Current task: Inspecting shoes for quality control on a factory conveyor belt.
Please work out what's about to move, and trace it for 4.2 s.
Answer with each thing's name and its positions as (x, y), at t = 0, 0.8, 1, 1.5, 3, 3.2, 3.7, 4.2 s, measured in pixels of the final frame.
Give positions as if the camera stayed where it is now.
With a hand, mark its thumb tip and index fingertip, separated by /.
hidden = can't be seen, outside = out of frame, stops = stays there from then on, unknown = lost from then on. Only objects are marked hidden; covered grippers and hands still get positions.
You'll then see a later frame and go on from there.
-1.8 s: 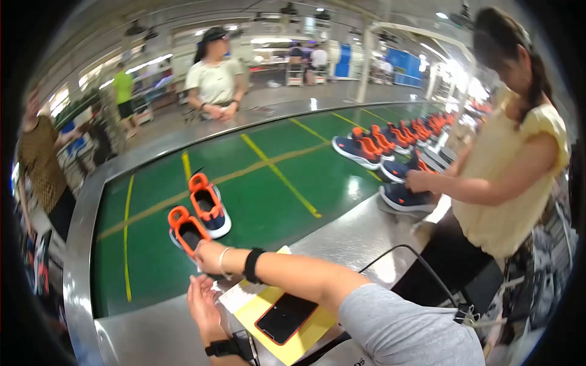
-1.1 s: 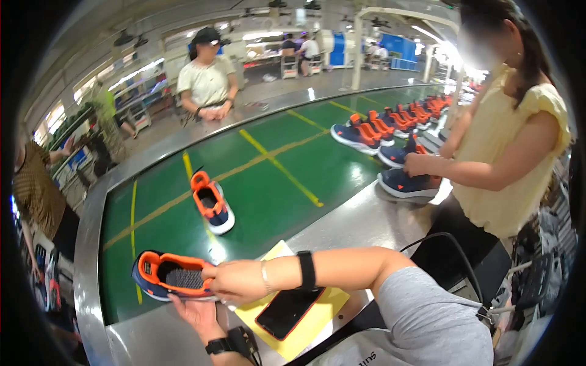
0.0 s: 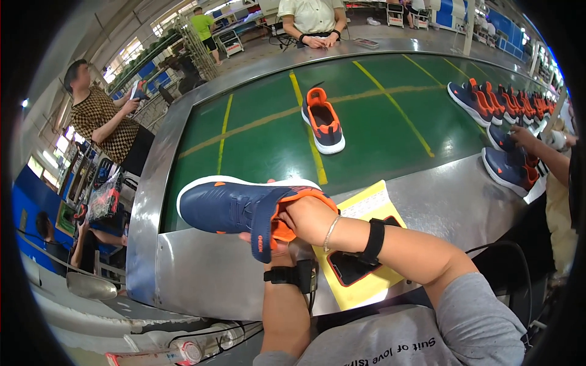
navy and orange sneaker: (249, 209) (242, 212) (245, 208) (249, 204) (439, 100) stops
white sticker strip: (366, 203) (366, 203) (366, 203) (366, 203) (317, 224) (313, 225) (311, 216) (315, 214)
left hand: (238, 230)/(261, 187) (236, 232)/(254, 193) (238, 230)/(258, 192) (237, 218)/(257, 187) (306, 231)/(303, 210) (303, 224)/(302, 211) (302, 220)/(301, 211) (301, 216)/(299, 210)
right hand: (283, 218)/(286, 217) (283, 217)/(283, 213) (284, 215)/(285, 211) (295, 234)/(270, 215) (321, 218)/(321, 209) (320, 225)/(315, 208) (315, 211)/(313, 206) (317, 210)/(316, 207)

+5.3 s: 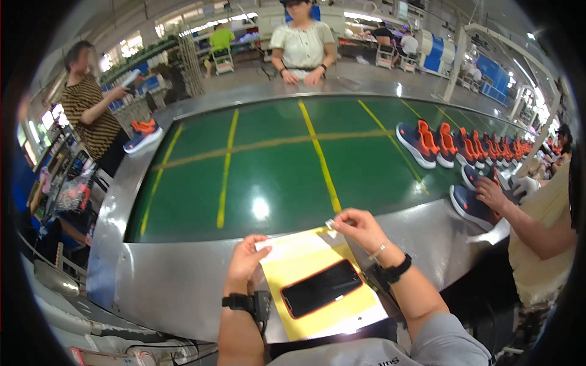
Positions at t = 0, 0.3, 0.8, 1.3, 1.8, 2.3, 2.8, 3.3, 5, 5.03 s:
small label sticker: (330, 224) (339, 238) (336, 237) (333, 234) (330, 236) stops
left hand: (271, 248)/(269, 240) (276, 251)/(273, 243) (274, 251)/(271, 240) (266, 249)/(262, 239) (264, 250)/(259, 239) (263, 251)/(259, 240) (263, 250)/(258, 240) (261, 252)/(257, 241) (271, 249)/(268, 239) (271, 249)/(268, 239)
right hand: (334, 225)/(335, 225) (348, 232)/(349, 234) (344, 232)/(345, 233) (338, 229)/(338, 231) (335, 231)/(335, 233) (333, 233)/(332, 235) (331, 234)/(331, 235) (329, 233)/(329, 234) (337, 230)/(340, 230) (337, 230)/(340, 231)

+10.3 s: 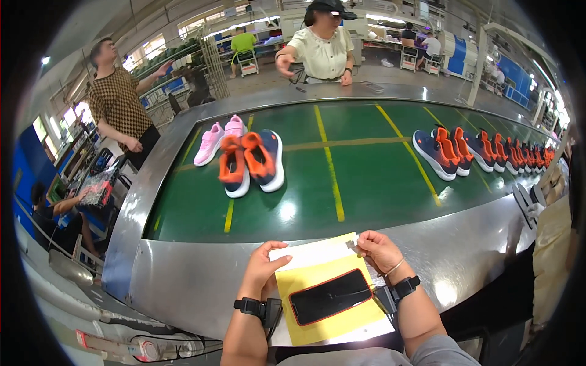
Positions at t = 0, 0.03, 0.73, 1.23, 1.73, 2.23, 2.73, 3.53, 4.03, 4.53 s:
navy and orange sneaker: (265, 161) (265, 161) (265, 161) (257, 167) (306, 169) (478, 211) stops
navy and orange sneaker: (233, 167) (233, 167) (233, 167) (233, 167) (233, 167) (233, 167) (246, 165) (255, 204) (237, 219) (211, 227)
small label sticker: (351, 244) (351, 244) (288, 207) hidden hidden hidden hidden hidden (251, 252) (235, 247)
left hand: (291, 258)/(287, 248) (291, 258)/(287, 248) (274, 236)/(283, 240) (254, 233)/(272, 240) (246, 232)/(264, 239) (253, 230)/(271, 236) (252, 232)/(268, 238) (224, 233)/(254, 229) (221, 247)/(232, 227) (198, 250)/(219, 227)
right hand: (360, 241)/(360, 242) (360, 240)/(361, 241) (292, 207)/(297, 206) (234, 198)/(236, 198) (305, 194)/(307, 193) (240, 206)/(238, 202) (237, 204)/(240, 200) (251, 214)/(254, 210) (260, 257)/(260, 253) (242, 248)/(244, 246)

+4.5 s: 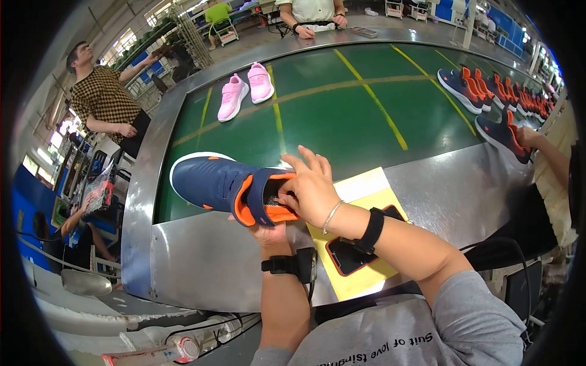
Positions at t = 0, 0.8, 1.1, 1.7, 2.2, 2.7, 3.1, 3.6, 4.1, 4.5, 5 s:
navy and orange sneaker: (236, 188) (247, 187) (299, 161) (496, 167) (492, 170) stops
white sticker strip: (361, 187) (361, 187) (361, 187) (361, 187) (333, 192) (319, 194) (315, 197) (310, 196) (309, 199) (305, 198) (301, 200)
small label sticker: (277, 199) (285, 197) (339, 179) hidden hidden hidden hidden hidden hidden hidden hidden
left hand: (232, 214)/(250, 182) (238, 199)/(250, 180) (232, 200)/(261, 174) (278, 187)/(282, 183) (300, 204)/(292, 187) (295, 208)/(289, 191) (288, 209)/(285, 194) (285, 208)/(282, 193) (284, 208)/(282, 194) (280, 208)/(278, 193) (276, 209)/(275, 195)
right hand: (285, 199)/(287, 196) (306, 218)/(305, 202) (365, 207)/(368, 193) (508, 195)/(514, 189) (383, 176)/(386, 165) (363, 173)/(358, 172) (360, 175)/(355, 176) (358, 176)/(354, 176) (357, 176)/(355, 176) (352, 177)/(350, 176) (339, 187)/(340, 179)

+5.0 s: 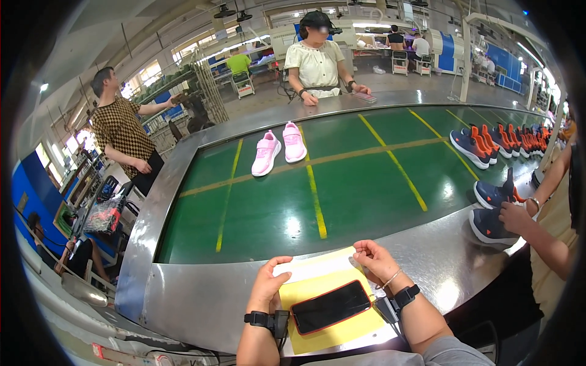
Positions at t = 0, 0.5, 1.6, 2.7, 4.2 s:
white sticker strip: (315, 266) (313, 268) (304, 263) (312, 267) (303, 268)
left hand: (291, 274)/(291, 261) (289, 276)/(288, 258) (274, 269)/(270, 253) (269, 269)/(266, 256) (264, 269)/(262, 258)
right hand: (354, 256)/(354, 247) (352, 258)/(354, 246) (346, 252)/(349, 244) (340, 252)/(343, 245) (335, 253)/(337, 246)

